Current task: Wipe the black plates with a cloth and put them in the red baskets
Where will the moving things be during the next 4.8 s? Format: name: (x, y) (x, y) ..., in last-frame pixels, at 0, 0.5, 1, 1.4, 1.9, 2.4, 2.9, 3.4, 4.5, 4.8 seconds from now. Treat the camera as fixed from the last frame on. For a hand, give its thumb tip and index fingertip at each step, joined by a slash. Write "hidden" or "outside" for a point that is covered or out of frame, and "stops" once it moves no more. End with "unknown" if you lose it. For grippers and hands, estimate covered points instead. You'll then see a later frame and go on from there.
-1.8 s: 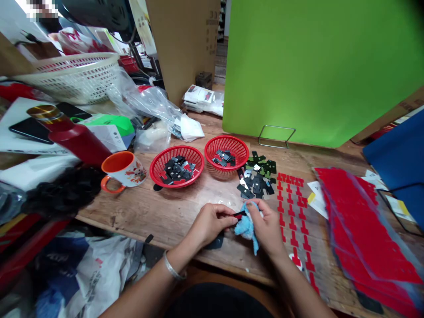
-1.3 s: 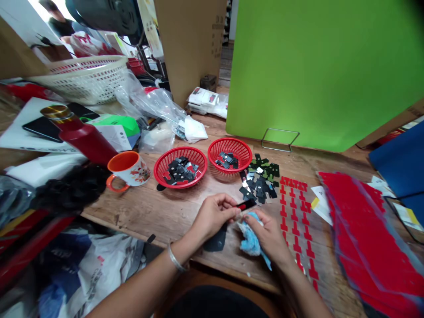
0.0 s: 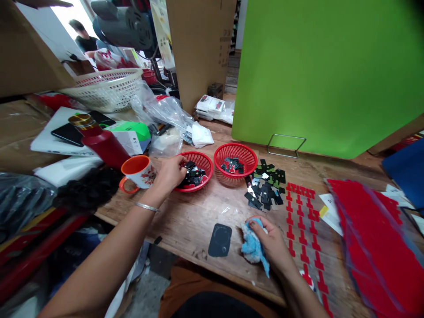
blue and white cloth: (253, 245) (248, 225) (254, 225) (236, 250) (250, 241) (248, 242) (252, 241) (251, 234) (249, 226) (250, 227)
small black plate: hidden (229, 201) (241, 216) (233, 220) hidden hidden hidden hidden hidden hidden
small black plate: hidden hidden hidden hidden hidden hidden (223, 194) (243, 225) (244, 230) (241, 234)
left hand: (183, 168)/(187, 163) (228, 204)/(226, 198) (236, 220)/(235, 213) (228, 221)/(221, 213) (207, 158)/(205, 156) (189, 165)/(186, 167) (229, 206)/(227, 193) (250, 232)/(249, 222) (248, 233)/(241, 227) (248, 229)/(242, 223)
right hand: (250, 221)/(248, 225) (257, 213)/(250, 200) (259, 203)/(257, 199) (229, 225)/(228, 228) (249, 222)/(251, 229) (246, 224)/(248, 229) (251, 224)/(252, 216) (252, 226)/(251, 210) (258, 227)/(252, 213) (257, 231)/(263, 209)

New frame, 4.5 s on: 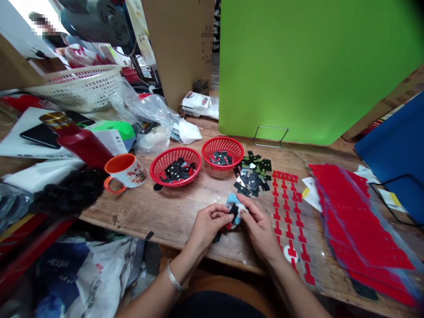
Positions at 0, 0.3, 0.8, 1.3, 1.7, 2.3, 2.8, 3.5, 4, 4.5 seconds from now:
blue and white cloth: (236, 210) (237, 211) (241, 227) (250, 221) (242, 218) (242, 218) (240, 219) (251, 219) (235, 230) (239, 240)
small black plate: (233, 215) (230, 218) (224, 185) (218, 153) hidden hidden hidden hidden hidden hidden
small black plate: hidden hidden hidden hidden hidden (198, 175) (234, 218) (218, 207) hidden hidden
left hand: (236, 217)/(229, 213) (235, 213)/(230, 209) (240, 224)/(234, 216) (217, 155)/(217, 152) (183, 171)/(181, 170) (197, 180)/(194, 174) (237, 218)/(234, 212) (222, 202)/(218, 201) (236, 228)/(232, 222) (230, 237)/(231, 225)
right hand: (244, 210)/(239, 199) (243, 214)/(248, 193) (235, 210)/(237, 210) (260, 200)/(263, 195) (239, 214)/(250, 195) (243, 211)/(242, 203) (241, 212)/(236, 207) (261, 204)/(257, 197) (234, 221)/(226, 211) (236, 220)/(233, 224)

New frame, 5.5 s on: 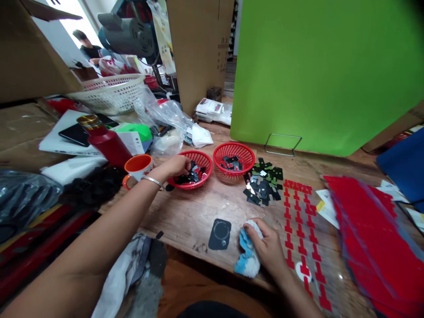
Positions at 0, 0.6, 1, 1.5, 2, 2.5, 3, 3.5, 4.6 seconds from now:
blue and white cloth: (248, 251) (248, 236) (244, 240) (250, 237) (243, 225) (255, 225) (249, 231) (246, 234) (246, 229)
small black plate: hidden (226, 200) (239, 217) (228, 215) (233, 220) (238, 226) (223, 160) hidden hidden
left hand: (187, 174)/(189, 172) (224, 203)/(218, 197) (243, 222)/(238, 216) (227, 206)/(226, 203) (235, 216)/(243, 222) (245, 238)/(241, 224) (220, 157)/(220, 148) (189, 180)/(189, 178) (249, 232)/(247, 223)
right hand: (248, 227)/(248, 234) (259, 217)/(253, 207) (252, 219)/(249, 216) (257, 219)/(260, 215) (242, 230)/(238, 213) (265, 209)/(256, 205) (255, 220)/(256, 213) (249, 225)/(251, 219) (248, 221)/(245, 210)

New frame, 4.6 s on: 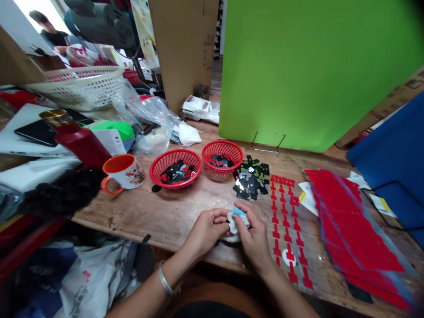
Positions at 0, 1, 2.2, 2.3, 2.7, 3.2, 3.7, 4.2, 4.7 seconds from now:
blue and white cloth: (236, 223) hidden (239, 240) (245, 232) (242, 236) (237, 238) (238, 237) (237, 224) (252, 220)
small black plate: hidden (223, 219) (229, 231) (229, 210) hidden hidden hidden hidden hidden
small black plate: hidden hidden hidden hidden hidden hidden (185, 160) (228, 223) (231, 222)
left hand: (239, 227)/(236, 218) (230, 224)/(230, 212) (239, 236)/(235, 242) (233, 222)/(232, 228) (197, 159)/(196, 159) (191, 176)/(188, 176) (184, 165)/(186, 164) (236, 227)/(237, 225) (233, 233)/(229, 227)

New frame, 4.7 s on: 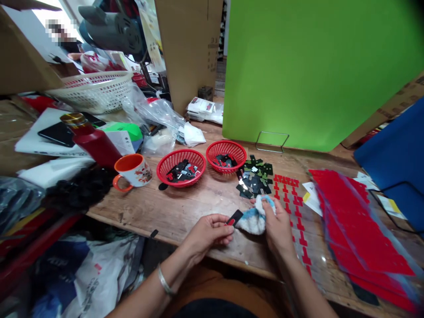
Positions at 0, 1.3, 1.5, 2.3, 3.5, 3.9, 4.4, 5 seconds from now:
blue and white cloth: (255, 217) (240, 221) (241, 221) (238, 197) (236, 217) (239, 216) (236, 213) (246, 221)
small black plate: hidden hidden hidden (222, 190) (230, 194) (232, 186) hidden hidden
left hand: (236, 229)/(232, 223) (185, 167)/(182, 167) (187, 165)/(185, 164) (219, 182)/(222, 183) (231, 189)/(234, 197) (233, 177)/(236, 181) (187, 165)/(185, 164) (182, 156)/(182, 156)
right hand: (261, 202)/(257, 199) (238, 204)/(237, 207) (238, 205)/(236, 208) (236, 191)/(235, 183) (230, 203)/(234, 213) (235, 196)/(238, 207) (235, 220)/(232, 191) (239, 202)/(237, 207)

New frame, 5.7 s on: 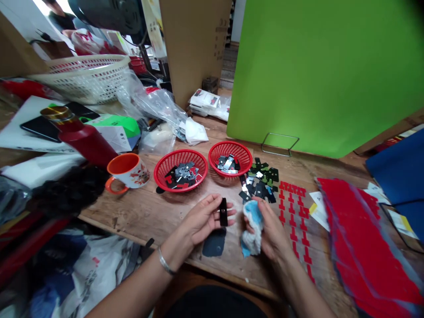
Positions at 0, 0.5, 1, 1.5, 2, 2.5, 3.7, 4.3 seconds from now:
blue and white cloth: (252, 227) (248, 214) (243, 227) (241, 237) (247, 220) (243, 223) (253, 216) (249, 216)
small black plate: (223, 212) (234, 216) hidden hidden hidden hidden hidden hidden
small black plate: hidden hidden hidden hidden hidden hidden (223, 210) (236, 220)
left hand: (224, 199)/(221, 201) (242, 224)/(238, 214) (250, 239)/(250, 237) (231, 235)/(235, 223) (204, 157)/(204, 155) (187, 163)/(184, 161) (219, 208)/(220, 206) (244, 227)/(240, 221)
right hand: (258, 202)/(255, 199) (249, 208)/(255, 190) (241, 214)/(242, 222) (237, 226)/(243, 234) (254, 209)/(251, 210) (247, 214)/(245, 211) (259, 208)/(259, 204) (251, 207)/(251, 208)

